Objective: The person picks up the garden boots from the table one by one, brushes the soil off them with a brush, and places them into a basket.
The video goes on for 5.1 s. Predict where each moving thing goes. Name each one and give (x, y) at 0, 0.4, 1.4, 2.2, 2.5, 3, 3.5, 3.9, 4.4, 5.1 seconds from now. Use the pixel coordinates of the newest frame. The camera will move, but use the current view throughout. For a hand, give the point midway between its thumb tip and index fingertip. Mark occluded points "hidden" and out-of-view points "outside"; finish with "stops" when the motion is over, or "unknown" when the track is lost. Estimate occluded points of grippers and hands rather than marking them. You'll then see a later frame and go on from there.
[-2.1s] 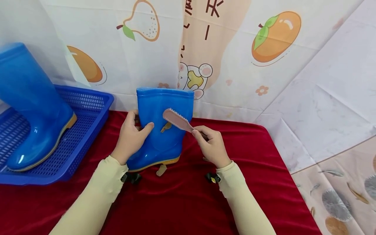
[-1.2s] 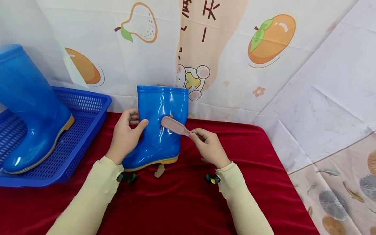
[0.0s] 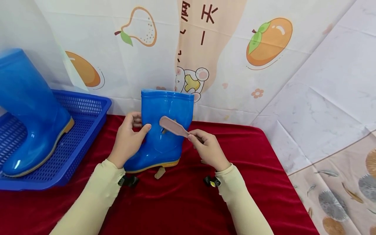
blue rubber boot: (161, 132) (159, 132) (158, 132) (159, 132) (157, 131) (158, 132) (153, 130) (154, 131) stops
pink cleaning brush: (179, 129) (183, 131) (183, 131) (183, 134) (187, 134) (182, 133) (191, 131) (189, 130) (188, 132) (196, 121)
brown scrap of soil: (164, 131) (165, 131) (168, 134) (175, 138) (175, 138) (176, 138) (174, 126) (173, 131) (174, 135) (183, 164)
left hand: (143, 119) (141, 118) (140, 118) (141, 118) (139, 118) (140, 118) (134, 117) (136, 117) stops
right hand: (187, 137) (190, 139) (190, 138) (191, 140) (194, 140) (190, 139) (197, 138) (195, 137) (195, 139) (203, 133)

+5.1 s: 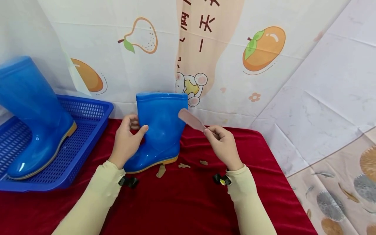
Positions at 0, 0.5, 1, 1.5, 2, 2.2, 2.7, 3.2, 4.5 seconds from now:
blue rubber boot: (157, 133) (159, 132) (159, 133) (158, 131) (144, 122) (137, 118) (140, 120) (143, 122) (74, 81)
pink cleaning brush: (196, 123) (185, 133) (189, 135) (186, 131) (195, 121) (193, 123) (193, 123) (196, 123) (199, 124)
left hand: (140, 121) (142, 122) (141, 122) (138, 122) (124, 114) (118, 112) (120, 112) (124, 114) (44, 83)
right hand: (202, 134) (190, 140) (196, 142) (193, 139) (200, 134) (199, 134) (199, 135) (202, 135) (203, 134)

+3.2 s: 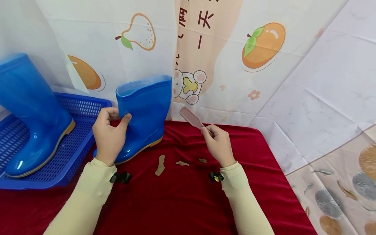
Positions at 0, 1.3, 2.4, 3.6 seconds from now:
blue rubber boot: (141, 120) (71, 79) (81, 130) (81, 130)
left hand: (122, 112) (39, 80) (115, 111) (131, 129)

